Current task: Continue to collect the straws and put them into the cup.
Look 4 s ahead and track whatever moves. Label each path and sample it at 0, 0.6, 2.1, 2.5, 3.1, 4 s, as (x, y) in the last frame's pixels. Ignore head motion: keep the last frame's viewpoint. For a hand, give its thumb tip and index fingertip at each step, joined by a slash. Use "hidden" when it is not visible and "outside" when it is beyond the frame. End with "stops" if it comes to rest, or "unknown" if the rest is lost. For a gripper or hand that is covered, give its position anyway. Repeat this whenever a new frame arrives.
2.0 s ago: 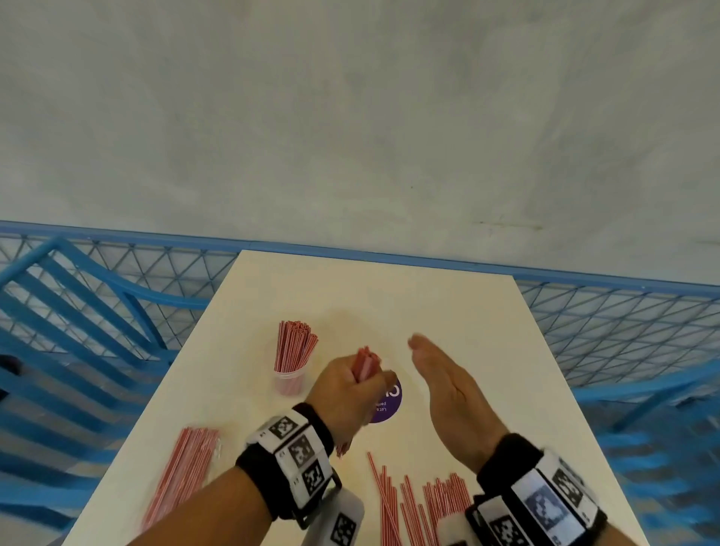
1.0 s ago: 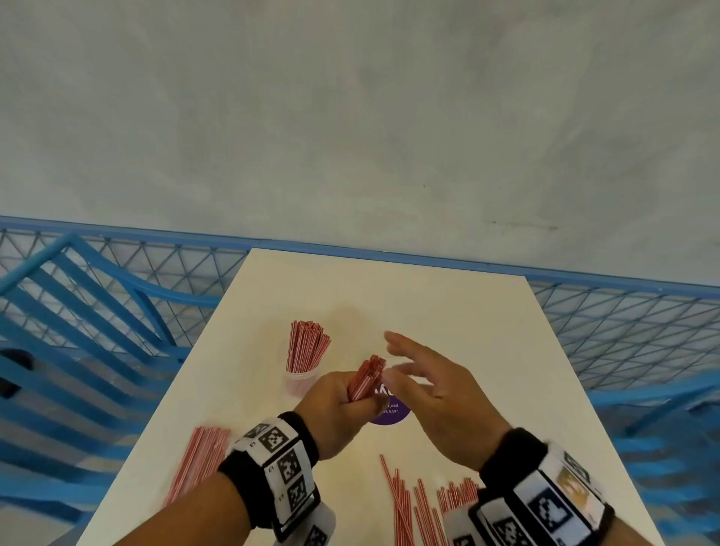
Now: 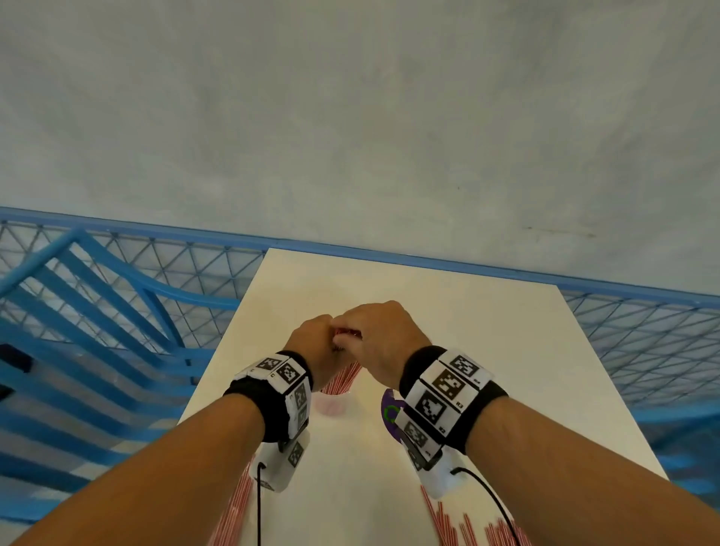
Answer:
bundle of red striped straws: (493, 534) (493, 534) outside (495, 527) (496, 516) (495, 523)
left hand: (352, 338)/(348, 342) (347, 376)/(346, 364) outside/(435, 519) outside/(448, 524) (456, 536)/(445, 523) outside/(453, 544)
right hand: (334, 333)/(331, 333) (341, 346)/(332, 349) outside outside outside outside

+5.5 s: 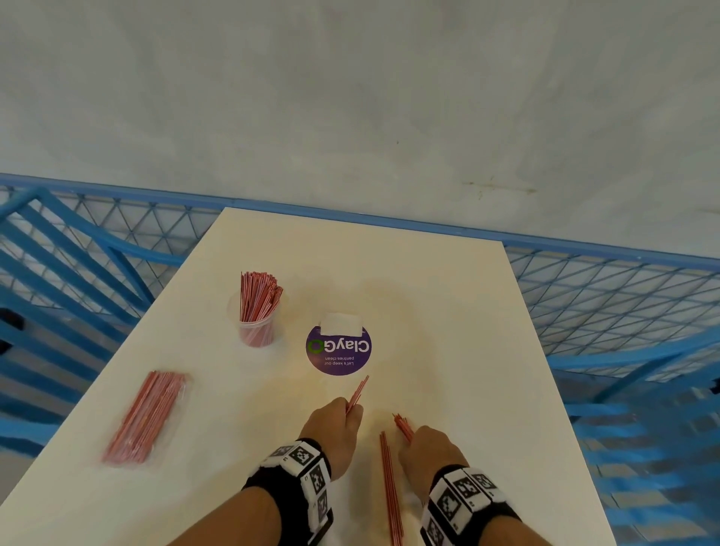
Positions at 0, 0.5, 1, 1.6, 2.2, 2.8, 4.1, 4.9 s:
bundle of red striped straws: (404, 428) (413, 410) (371, 389) (353, 370) (330, 358) (314, 337) (315, 299) (329, 346)
left hand: (358, 401)/(350, 425) (370, 389)/(365, 419) (391, 385)/(373, 407) (373, 357)/(351, 375) (348, 318)/(333, 341) (329, 286)/(319, 314) (349, 286)/(337, 306) (346, 352)/(337, 369)
right hand: (404, 436)/(411, 449) (409, 426)/(410, 434) (374, 431)/(382, 435) (355, 421)/(372, 433) (329, 425)/(353, 436) (323, 439)/(329, 439) (367, 323)/(319, 362) (321, 326)/(341, 268)

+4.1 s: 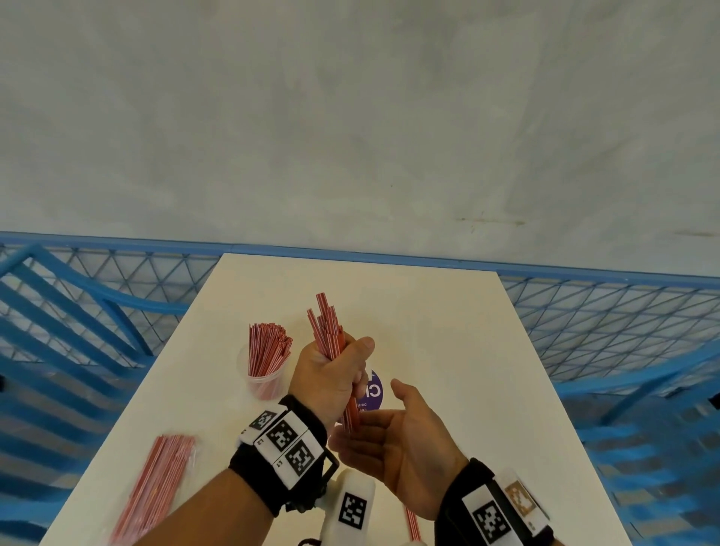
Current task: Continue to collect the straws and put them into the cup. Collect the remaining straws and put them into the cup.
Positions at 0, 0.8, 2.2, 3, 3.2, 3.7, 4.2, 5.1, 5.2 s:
bundle of red striped straws: (336, 358) (351, 404) (234, 306) (261, 335) hidden hidden hidden hidden hidden
few red striped straws: (412, 524) (412, 524) (412, 524) (412, 524) (412, 524) outside (420, 508) (407, 506) (407, 506)
left hand: (368, 342)/(359, 366) (369, 409)/(362, 429) (251, 292)/(243, 321) (254, 307)/(255, 308) (287, 324)/(290, 336) (397, 498)/(382, 514) (374, 501)/(367, 511) (383, 503)/(375, 528) (383, 499)/(375, 531)
right hand: (387, 377)/(341, 420) (350, 391)/(360, 326) (333, 437)/(341, 435) (406, 441)/(405, 444) (448, 470)/(448, 464) (410, 543)/(448, 520) (430, 520)/(431, 520) (427, 511)/(420, 507) (432, 511)/(422, 508)

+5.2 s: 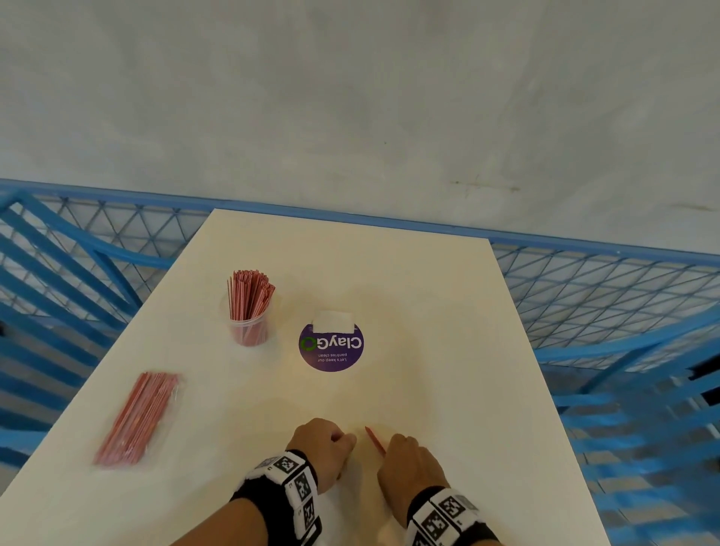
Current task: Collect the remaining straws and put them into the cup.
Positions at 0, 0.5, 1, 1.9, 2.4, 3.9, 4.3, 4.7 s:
few red striped straws: (376, 441) (382, 440) (367, 440) (311, 395) (302, 395) (268, 371) (268, 371) (283, 357)
left hand: (354, 435)/(345, 463) (361, 432)/(362, 456) (371, 414)/(375, 429) (312, 356)/(322, 376) (305, 361)/(313, 376) (266, 324)/(278, 339) (269, 325)/(276, 339) (277, 310)/(282, 340)
right hand: (400, 448)/(392, 447) (392, 454)/(395, 451) (369, 433)/(367, 441) (392, 449)/(391, 451) (396, 441)/(392, 444) (302, 382)/(305, 413) (266, 410)/(259, 427) (294, 406)/(289, 423)

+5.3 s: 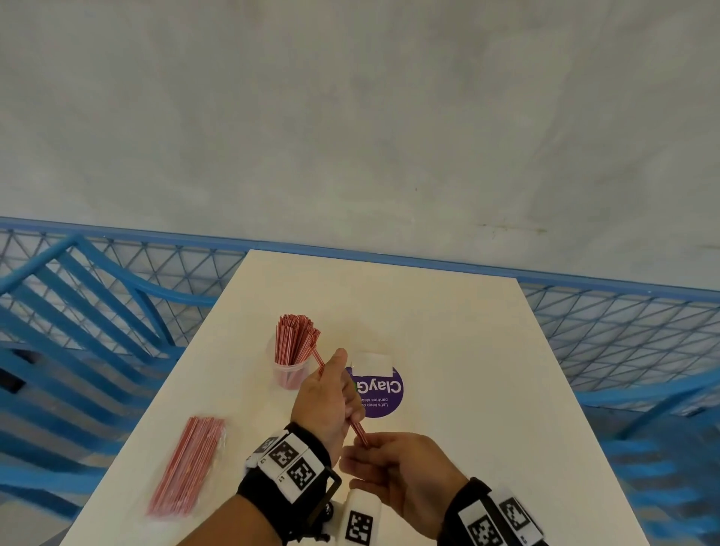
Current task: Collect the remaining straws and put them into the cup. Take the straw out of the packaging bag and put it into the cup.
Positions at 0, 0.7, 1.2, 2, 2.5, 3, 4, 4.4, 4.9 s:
few red striped straws: (340, 397) (342, 396) (343, 395) (275, 318) hidden hidden hidden hidden hidden
clear plastic bag of red straws: (188, 466) (188, 466) (188, 466) (188, 466) (188, 466) (188, 466) (185, 434) (209, 422) (220, 425)
left hand: (345, 353)/(337, 392) (368, 406)/(364, 424) (359, 393)/(358, 415) (274, 285)/(272, 317) (297, 319)/(285, 327) (227, 378)/(211, 393) (193, 440)/(183, 441) (218, 422)/(235, 418) (208, 376)/(258, 391)
right hand: (366, 463)/(348, 450) (353, 405)/(338, 368) (349, 391)/(334, 363) (343, 396)/(343, 395) (339, 390)/(341, 385) (298, 404)/(303, 401) (257, 463)/(269, 455) (221, 434)/(228, 396) (231, 441)/(249, 447)

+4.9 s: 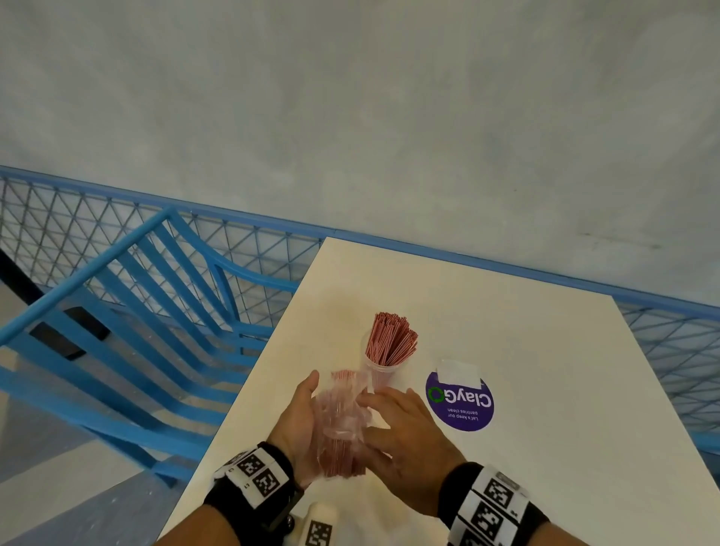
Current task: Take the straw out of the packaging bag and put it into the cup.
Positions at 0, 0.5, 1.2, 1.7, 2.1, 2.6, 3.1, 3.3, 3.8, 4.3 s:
clear plastic bag of red straws: (342, 426) (386, 438) (402, 407) (412, 413) (465, 431) (455, 396) (428, 388) (416, 394) (404, 376) (409, 365)
left hand: (321, 371)/(365, 392) (405, 446)/(403, 439) (402, 387)/(412, 373) (387, 365)/(393, 354) (329, 320)/(323, 306) (357, 389)/(375, 400) (380, 389)/(409, 392) (392, 385)/(418, 386) (384, 381)/(412, 383) (369, 377)/(400, 377)
right hand: (353, 445)/(361, 450) (423, 301)/(431, 328) (407, 458)/(396, 462) (439, 466)/(414, 456) (495, 456)/(475, 448) (497, 401)/(510, 407) (443, 375)/(438, 374) (419, 361)/(428, 380) (406, 299)/(418, 330) (417, 261)/(436, 296)

